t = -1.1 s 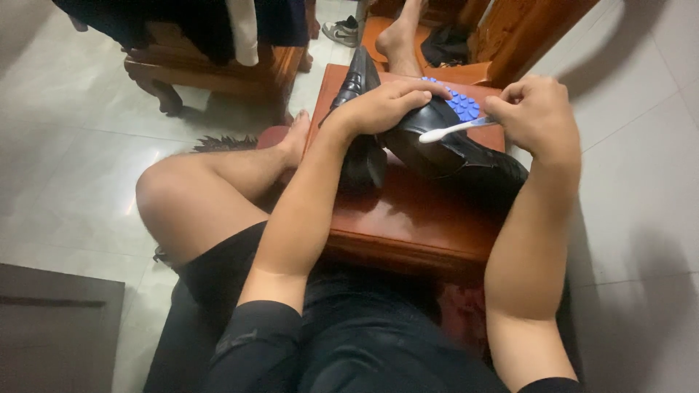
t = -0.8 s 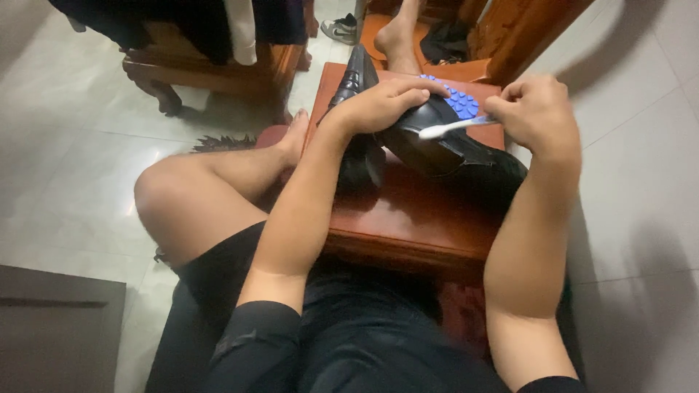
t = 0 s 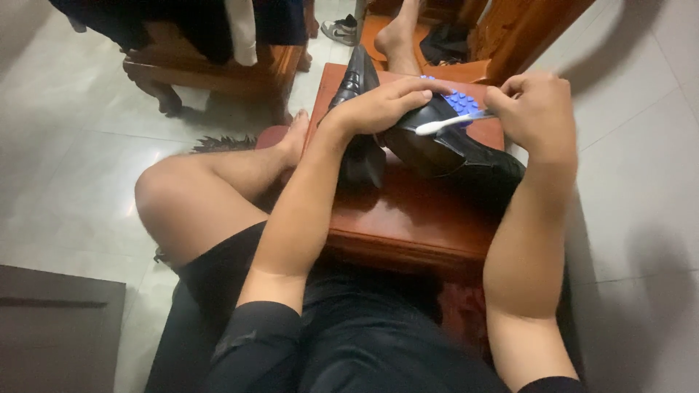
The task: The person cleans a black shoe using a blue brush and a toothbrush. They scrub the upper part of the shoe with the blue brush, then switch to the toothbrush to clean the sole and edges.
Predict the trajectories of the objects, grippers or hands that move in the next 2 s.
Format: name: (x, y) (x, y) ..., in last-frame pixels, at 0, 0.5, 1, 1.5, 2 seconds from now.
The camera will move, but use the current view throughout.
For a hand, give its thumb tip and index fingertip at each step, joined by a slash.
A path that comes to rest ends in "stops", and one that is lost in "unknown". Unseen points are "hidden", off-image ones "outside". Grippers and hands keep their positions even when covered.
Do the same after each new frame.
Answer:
white and blue toothbrush: (469, 118) (480, 99) (483, 80) (483, 86) (477, 74)
left hand: (428, 95)/(454, 92) (429, 99)/(446, 97) (429, 134)/(447, 93) (428, 111)/(438, 87) (428, 108)/(445, 98)
right hand: (496, 97)/(499, 115) (504, 59)/(524, 111) (511, 51)/(512, 102) (505, 58)/(520, 104) (500, 79)/(491, 88)

